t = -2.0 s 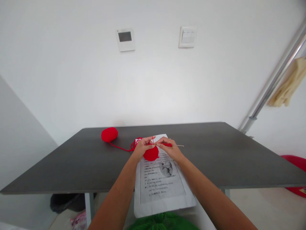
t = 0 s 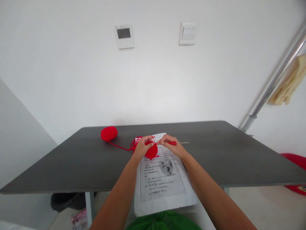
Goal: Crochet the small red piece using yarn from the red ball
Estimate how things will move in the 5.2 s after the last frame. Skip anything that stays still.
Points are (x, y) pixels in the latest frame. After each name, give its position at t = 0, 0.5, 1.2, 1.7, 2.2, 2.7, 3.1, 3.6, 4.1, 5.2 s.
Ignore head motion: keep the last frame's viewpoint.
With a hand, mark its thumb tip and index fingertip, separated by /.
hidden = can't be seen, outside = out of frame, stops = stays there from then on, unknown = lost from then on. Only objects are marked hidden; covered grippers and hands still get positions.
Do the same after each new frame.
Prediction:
crochet hook with red grip: (172, 143) (173, 142) (167, 146) (164, 149) (163, 148) (163, 147) (163, 147) (164, 147) (160, 150) (170, 141)
left hand: (155, 144)/(155, 137) (154, 143)/(154, 137) (151, 143)/(152, 137) (150, 142)/(150, 137) (149, 140)/(149, 136) (149, 139)/(148, 135) (149, 140)/(148, 135) (153, 140)/(151, 134) (153, 140)/(152, 136) (153, 143)/(152, 138)
right hand: (161, 142)/(162, 145) (161, 141)/(162, 144) (159, 143)/(158, 146) (157, 145)/(155, 147) (156, 145)/(154, 145) (155, 145)/(152, 144) (156, 145)/(153, 144) (157, 144)/(154, 143) (154, 144)/(151, 144) (160, 141)/(160, 142)

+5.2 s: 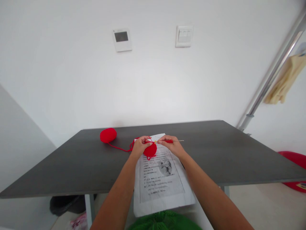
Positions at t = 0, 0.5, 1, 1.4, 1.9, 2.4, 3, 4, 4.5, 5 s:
small round red crochet piece: (150, 149) (151, 152) (149, 150) (150, 152) (152, 150) (150, 150) (150, 152) (143, 152) (142, 155) (141, 154)
crochet hook with red grip: (169, 141) (169, 140) (167, 143) (167, 144) (162, 148) (165, 147) (165, 145) (169, 141) stops
left hand: (152, 143)/(151, 138) (153, 145)/(153, 140) (153, 144)/(152, 139) (154, 145)/(154, 138) (155, 142)/(152, 135) (153, 143)/(154, 138) (154, 145)/(155, 138) (147, 147)/(151, 140) (147, 149)/(151, 142) (146, 149)/(151, 143)

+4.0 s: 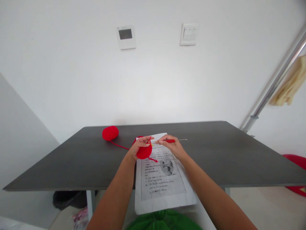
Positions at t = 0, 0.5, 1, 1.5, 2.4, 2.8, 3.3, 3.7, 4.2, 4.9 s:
small round red crochet piece: (144, 151) (144, 153) (143, 153) (150, 154) (152, 153) (151, 149) stops
crochet hook with red grip: (171, 141) (172, 140) (172, 141) (170, 141) (169, 143) (171, 142) (173, 142) (173, 142) (171, 143) (162, 149)
left hand: (149, 146)/(153, 139) (149, 148)/(153, 141) (147, 148)/(152, 142) (154, 148)/(155, 140) (156, 147)/(157, 137) (154, 142)/(154, 136) (154, 143)/(154, 137) (154, 143)/(154, 137) (154, 145)/(154, 138) (152, 142)/(152, 139)
right hand: (160, 142)/(159, 143) (162, 143)/(161, 144) (161, 144)/(161, 145) (159, 142)/(159, 143) (158, 143)/(158, 143) (160, 141)/(160, 142) (161, 140)/(161, 143) (162, 141)/(162, 144) (160, 143)/(160, 145) (156, 145)/(155, 148)

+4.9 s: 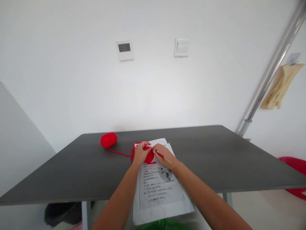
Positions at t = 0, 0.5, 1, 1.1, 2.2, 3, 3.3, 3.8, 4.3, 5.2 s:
crochet hook with red grip: (161, 155) (157, 154) (155, 159) (156, 158) (158, 158) (157, 157) (159, 156) (164, 149) (166, 149) (168, 146)
right hand: (154, 151)/(153, 154) (152, 151)/(151, 154) (151, 151)/(148, 153) (151, 151)/(149, 153) (152, 151)/(150, 152) (153, 151)/(150, 152) (153, 152)/(150, 152) (156, 147)/(155, 149) (156, 147)/(156, 149) (157, 144)/(158, 147)

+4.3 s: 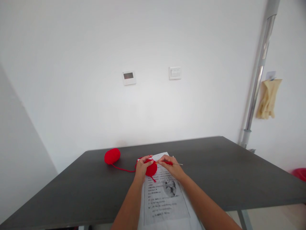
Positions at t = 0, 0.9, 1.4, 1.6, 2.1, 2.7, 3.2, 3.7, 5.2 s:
small round red crochet piece: (151, 169) (151, 169) (151, 169) (151, 170) (152, 173) (153, 172) (158, 168) (158, 172) (157, 172)
crochet hook with red grip: (169, 163) (170, 160) (170, 162) (169, 165) (168, 164) (169, 162) (173, 158) stops
left hand: (154, 161)/(152, 156) (154, 160)/(152, 157) (154, 161)/(154, 158) (154, 162)/(154, 158) (156, 166)/(155, 156) (145, 155)/(146, 154) (133, 157)/(134, 156) unknown
right hand: (159, 162)/(159, 164) (160, 159)/(161, 162) (160, 160)/(159, 162) (159, 163)/(157, 164) (158, 162)/(157, 164) (159, 162)/(159, 164) (164, 156)/(163, 159) stops

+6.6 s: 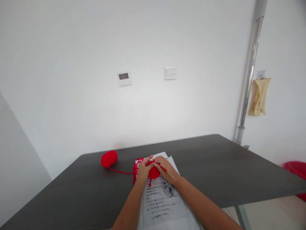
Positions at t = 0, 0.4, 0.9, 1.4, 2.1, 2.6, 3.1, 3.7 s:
small round red crochet piece: (154, 171) (153, 173) (154, 174) (150, 173) (145, 175) (144, 175) (145, 176) (147, 177)
crochet hook with red grip: (163, 169) (165, 170) (166, 164) (168, 161) (168, 161) (169, 161) stops
left hand: (156, 163)/(154, 155) (156, 164)/(157, 159) (157, 166)/(158, 160) (154, 166)/(155, 159) (150, 168)/(152, 162) (149, 169)/(153, 165) (151, 171)/(152, 167) (153, 171)/(153, 168)
right hand: (156, 164)/(154, 165) (156, 165)/(154, 165) (157, 163)/(157, 165) (158, 161)/(158, 163) (158, 163)/(158, 165) (159, 163)/(158, 165) stops

